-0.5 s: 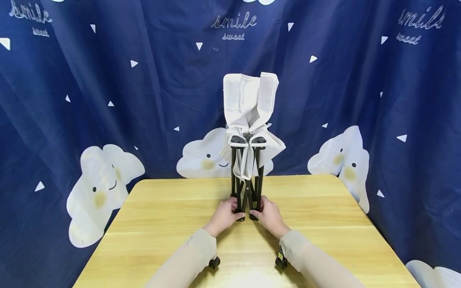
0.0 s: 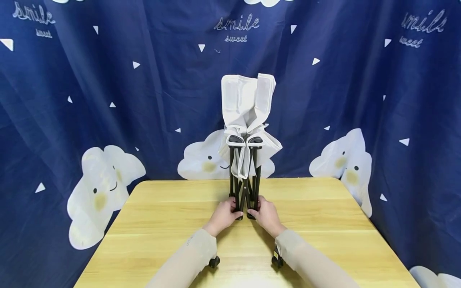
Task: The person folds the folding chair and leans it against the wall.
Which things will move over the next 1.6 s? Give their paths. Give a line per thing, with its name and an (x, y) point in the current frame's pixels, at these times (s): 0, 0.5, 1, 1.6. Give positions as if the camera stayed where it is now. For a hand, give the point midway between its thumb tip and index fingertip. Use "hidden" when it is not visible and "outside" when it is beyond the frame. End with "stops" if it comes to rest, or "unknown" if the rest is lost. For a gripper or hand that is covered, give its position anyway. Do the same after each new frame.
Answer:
white folding chair with black legs: (246, 142) (243, 138) (241, 135) (239, 131)
left hand: (240, 210) (238, 205) (237, 200) (235, 195)
right hand: (251, 208) (247, 203) (246, 198) (244, 193)

